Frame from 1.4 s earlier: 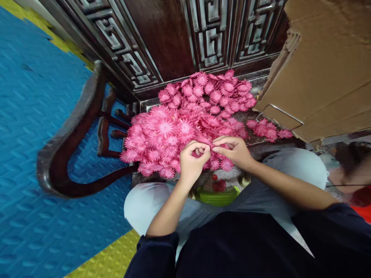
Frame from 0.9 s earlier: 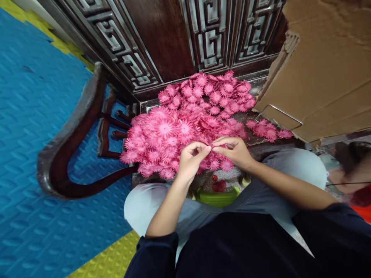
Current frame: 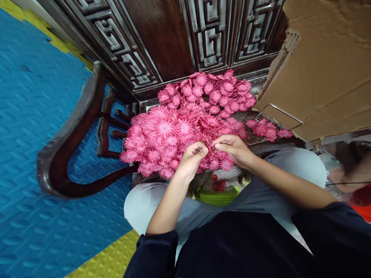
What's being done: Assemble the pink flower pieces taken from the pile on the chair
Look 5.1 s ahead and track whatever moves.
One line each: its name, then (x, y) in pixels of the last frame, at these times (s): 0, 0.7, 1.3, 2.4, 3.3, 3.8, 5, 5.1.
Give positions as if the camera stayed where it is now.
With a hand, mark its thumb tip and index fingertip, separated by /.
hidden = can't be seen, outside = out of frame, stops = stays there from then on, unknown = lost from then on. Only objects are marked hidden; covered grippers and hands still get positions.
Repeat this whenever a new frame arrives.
left hand: (209, 149)/(205, 153) (209, 148)/(207, 153) (211, 146)/(209, 146) (210, 149)/(206, 151) (209, 146)/(210, 148) (209, 145)/(208, 151) (205, 146)/(204, 150) (206, 144)/(205, 147)

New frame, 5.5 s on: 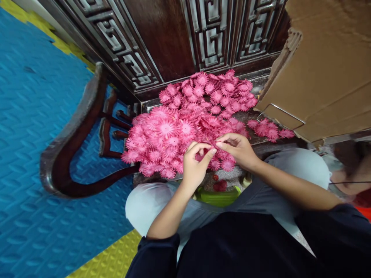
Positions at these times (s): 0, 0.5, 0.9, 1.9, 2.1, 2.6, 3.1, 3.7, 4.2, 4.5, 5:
stack of pink flower pieces: (215, 147) (218, 142) (224, 131) (221, 149) (221, 149) (220, 149) (222, 147) (221, 148) (223, 147) (220, 148) (223, 150)
left hand: (215, 149)/(213, 150) (211, 148)/(209, 154) (209, 156)/(208, 161) (217, 151)/(216, 148) (217, 151)/(215, 143) (215, 151)/(214, 149) (214, 153)/(215, 155) (211, 157)/(214, 160) (213, 158)/(215, 161) (214, 154)/(213, 154) (221, 154)/(220, 153)
right hand: (216, 145)/(217, 144) (218, 139)/(221, 139) (230, 125)/(231, 130) (219, 146)/(218, 147) (219, 145)/(217, 147) (219, 145)/(218, 146) (221, 141)/(222, 141) (220, 143)/(222, 141) (221, 143)/(222, 140) (221, 143)/(219, 141) (220, 143)/(220, 144)

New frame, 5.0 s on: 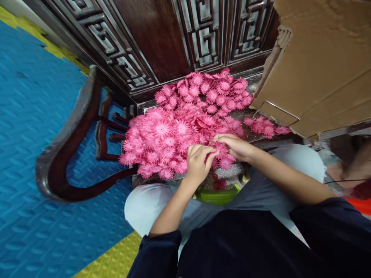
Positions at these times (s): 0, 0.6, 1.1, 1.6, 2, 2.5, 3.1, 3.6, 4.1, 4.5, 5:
stack of pink flower pieces: (219, 148) (215, 146) (215, 146) (218, 147) (221, 143) (230, 133) (246, 120) (310, 99) (327, 87) (312, 91) (227, 133)
pink flower piece: hidden hidden hidden hidden (208, 154) (215, 150) (212, 143) (248, 98) hidden hidden hidden
left hand: (217, 152)/(216, 152) (215, 150)/(209, 141) (211, 149)/(209, 146) (212, 156)/(208, 154) (217, 151)/(212, 150) (215, 153)/(207, 159) (216, 141)/(212, 138) (253, 97)/(254, 96) unknown
right hand: (216, 142)/(216, 143) (217, 140)/(214, 139) (216, 148)/(216, 144) (221, 148)/(218, 146) (224, 139)/(225, 143) (243, 118)/(241, 125) (246, 110)/(248, 119) (318, 79)/(291, 97) (353, 61)/(319, 88) (325, 65)/(305, 89) (230, 131)/(226, 132)

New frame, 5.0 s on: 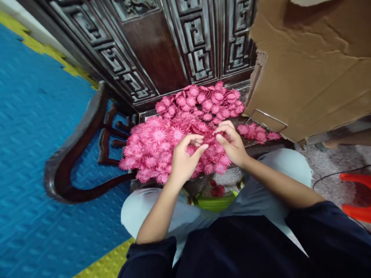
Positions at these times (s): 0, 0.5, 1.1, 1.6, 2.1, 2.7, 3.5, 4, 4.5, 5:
stack of pink flower pieces: (213, 138) (201, 148) (199, 148) (200, 148) (200, 147) (202, 143) (205, 141) (199, 151) (203, 158) (204, 158)
left hand: (208, 146)/(205, 140) (198, 152)/(195, 153) (202, 151)/(198, 147) (199, 148)/(198, 147) (200, 150)/(198, 151) (200, 151)/(197, 151) (210, 162)/(209, 165) (200, 153)/(200, 146) (199, 153)/(199, 150) (199, 154)/(199, 151)
right hand: (216, 136)/(214, 137) (207, 147)/(206, 143) (202, 154)/(199, 144) (201, 154)/(197, 144) (201, 156)/(196, 141) (205, 147)/(207, 135) (211, 140)/(209, 133) (203, 152)/(196, 142) (202, 152)/(195, 149) (202, 153)/(197, 152)

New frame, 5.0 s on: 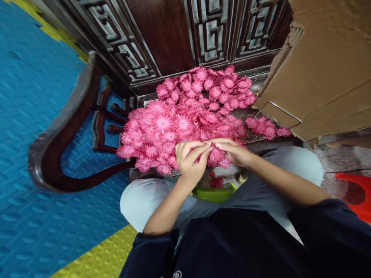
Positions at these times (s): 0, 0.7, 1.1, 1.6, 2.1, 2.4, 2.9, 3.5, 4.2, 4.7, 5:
stack of pink flower pieces: (216, 153) (216, 154) (215, 152) (213, 149) (215, 149) (218, 149) (218, 147) (215, 145) stops
left hand: (210, 147)/(211, 144) (210, 148)/(211, 148) (210, 146)/(209, 147) (209, 144)/(208, 144) (211, 144)/(210, 145) (212, 147)/(214, 149) (214, 147)/(214, 146) (208, 146)/(214, 141) (207, 143)/(210, 135) (209, 145)/(212, 144) (211, 147)/(213, 148)
right hand: (215, 147)/(208, 146) (216, 147)/(208, 147) (215, 146)/(208, 145) (210, 143)/(210, 145) (214, 142)/(213, 144) (215, 138)/(216, 141) (215, 138)/(216, 140) (217, 137)/(218, 140) (218, 137)/(220, 138) (219, 137)/(213, 137) (221, 147)/(212, 140)

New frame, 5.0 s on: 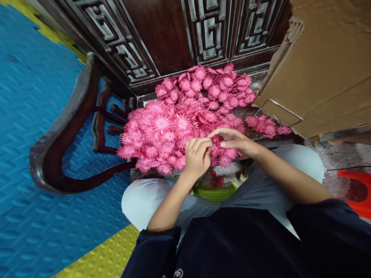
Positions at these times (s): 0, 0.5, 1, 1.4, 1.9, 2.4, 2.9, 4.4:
stack of pink flower pieces: (216, 144) (220, 154) (220, 154) (233, 169) (225, 159) (222, 155) (219, 146) (230, 151)
small bunch of pink flower pieces: hidden hidden hidden hidden hidden hidden (207, 146) (209, 160)
left hand: (210, 147)/(212, 148) (216, 155)/(216, 158) (209, 150)/(214, 155) (230, 179)/(227, 179) (219, 164)/(217, 167) (212, 156)/(211, 159) (219, 147)/(213, 143) (215, 155)/(217, 155)
right hand: (220, 147)/(211, 140) (224, 156)/(223, 155) (229, 157)/(226, 154) (242, 169)/(237, 165) (235, 162)/(230, 158) (231, 157)/(227, 152) (225, 144)/(219, 140) (236, 155)/(239, 154)

